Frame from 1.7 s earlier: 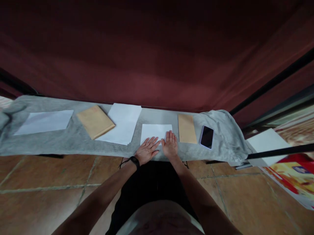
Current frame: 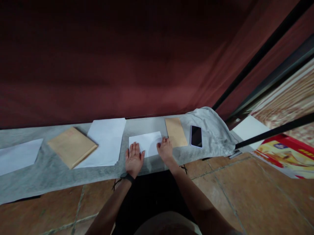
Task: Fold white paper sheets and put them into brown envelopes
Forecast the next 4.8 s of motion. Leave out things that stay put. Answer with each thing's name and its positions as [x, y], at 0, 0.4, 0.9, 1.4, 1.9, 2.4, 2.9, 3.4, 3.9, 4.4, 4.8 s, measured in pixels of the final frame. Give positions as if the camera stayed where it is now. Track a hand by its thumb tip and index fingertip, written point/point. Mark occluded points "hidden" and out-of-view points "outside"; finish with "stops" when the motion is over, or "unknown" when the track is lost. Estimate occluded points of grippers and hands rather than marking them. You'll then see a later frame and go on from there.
folded white paper sheet: [145, 145] [146, 139] [151, 148] [152, 147] [151, 147] [151, 148] [150, 150] [151, 147] [151, 144] stops
left hand: [144, 152]/[138, 142] [138, 154]/[133, 144] [132, 155]/[130, 146] [159, 146]/[161, 140] [139, 148]/[142, 139] [137, 168]/[144, 157] [140, 164]/[141, 161] [140, 149]/[141, 150] [141, 146]/[141, 148] stops
right hand: [160, 144]/[163, 139] [159, 136]/[157, 136] [156, 161]/[151, 160] [159, 165]/[153, 160] [158, 164]/[153, 159] [158, 163]/[152, 161] [161, 162]/[159, 160] [162, 150]/[161, 152] [161, 146]/[163, 147] [161, 143]/[163, 140] [152, 149]/[154, 141]

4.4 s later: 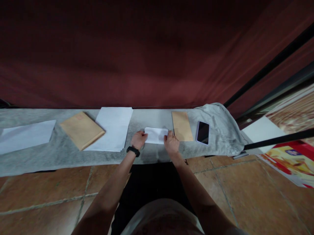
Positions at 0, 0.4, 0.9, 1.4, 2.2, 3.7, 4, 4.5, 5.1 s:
left hand: [146, 135]/[146, 137] [146, 136]/[146, 136] [146, 136]/[145, 136] [155, 138]/[154, 132] [158, 140]/[153, 131] [155, 148]/[156, 139] [147, 146]/[154, 140] [148, 139]/[146, 129] [147, 142]/[148, 139]
right hand: [166, 136]/[168, 133] [157, 141]/[159, 133] [155, 141]/[158, 132] [157, 141]/[158, 133] [159, 149]/[160, 140] [160, 152]/[162, 142] [161, 148]/[162, 139] [162, 138]/[158, 136] [166, 138]/[165, 139]

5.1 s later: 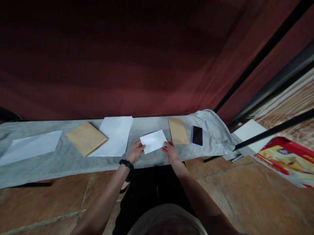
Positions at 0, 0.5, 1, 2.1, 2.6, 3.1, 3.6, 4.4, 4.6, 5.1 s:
left hand: [147, 145]/[147, 143] [148, 147]/[148, 139] [152, 151]/[152, 142] [151, 147]/[147, 138] [151, 148]/[150, 139] [154, 158]/[155, 147] [153, 163]/[154, 150] [150, 163]/[150, 150] [148, 162]/[146, 150] [162, 151]/[159, 143]
right hand: [164, 141]/[164, 142] [165, 147]/[163, 143] [150, 145]/[151, 139] [157, 145]/[159, 138] [152, 147]/[153, 140] [156, 148]/[158, 139] [160, 148]/[160, 140] [151, 160]/[152, 150] [156, 158]/[158, 148] [160, 158]/[161, 148]

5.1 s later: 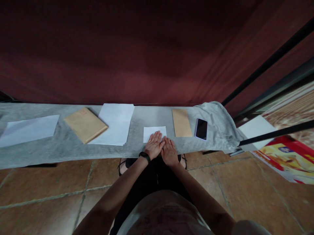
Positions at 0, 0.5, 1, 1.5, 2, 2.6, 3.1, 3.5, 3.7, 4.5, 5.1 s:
left hand: [164, 143]/[161, 134] [155, 137]/[150, 129] [153, 138]/[151, 129] [153, 137]/[147, 129] [151, 140]/[148, 131] [154, 148]/[156, 138] [152, 146]/[147, 137] [165, 141]/[162, 133] [164, 140]/[159, 132] [151, 139]/[149, 131] [155, 139]/[149, 131]
right hand: [161, 149]/[163, 140] [161, 146]/[162, 138] [155, 136]/[156, 129] [159, 136]/[164, 128] [160, 136]/[165, 128] [153, 142]/[154, 134] [160, 144]/[164, 134] [164, 144]/[163, 135] [163, 144]/[163, 135] [151, 137]/[152, 131] [159, 137]/[162, 129]

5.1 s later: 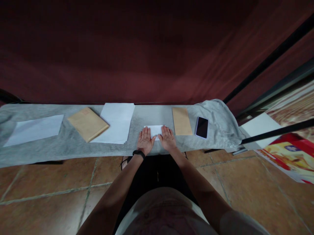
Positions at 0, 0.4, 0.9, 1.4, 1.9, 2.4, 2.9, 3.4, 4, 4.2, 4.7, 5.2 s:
left hand: [154, 137]/[149, 129] [163, 136]/[160, 129] [158, 134]/[153, 127] [153, 135]/[148, 127] [152, 135]/[149, 128] [150, 135]/[146, 128] [158, 140]/[154, 132] [157, 144]/[159, 134] [157, 149]/[159, 139] [157, 149]/[158, 140] [153, 147]/[150, 136] [160, 138]/[157, 130]
right hand: [159, 136]/[162, 128] [162, 136]/[163, 128] [161, 136]/[163, 128] [158, 134]/[160, 128] [156, 135]/[159, 127] [160, 134]/[164, 126] [162, 134]/[164, 126] [158, 143]/[160, 134] [161, 144]/[165, 135] [159, 141]/[163, 133] [160, 138]/[164, 130] [162, 139]/[164, 130]

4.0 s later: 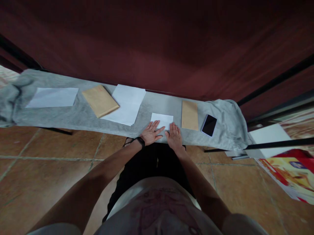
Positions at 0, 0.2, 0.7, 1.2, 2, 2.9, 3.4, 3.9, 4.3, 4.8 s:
left hand: [161, 137]/[164, 128] [161, 137]/[164, 128] [158, 134]/[156, 124] [166, 127]/[164, 119] [166, 128]/[166, 125] [152, 124]/[148, 117] [158, 127]/[159, 119] [167, 130]/[171, 123] [162, 125]/[163, 117] [157, 125]/[155, 117]
right hand: [166, 133]/[171, 125] [165, 130]/[169, 124] [166, 128]/[170, 121] [168, 128]/[171, 121] [174, 127]/[172, 121] [168, 125]/[170, 120] [168, 127]/[171, 122] [168, 129]/[168, 123] [167, 130]/[168, 125] [159, 124]/[162, 117]

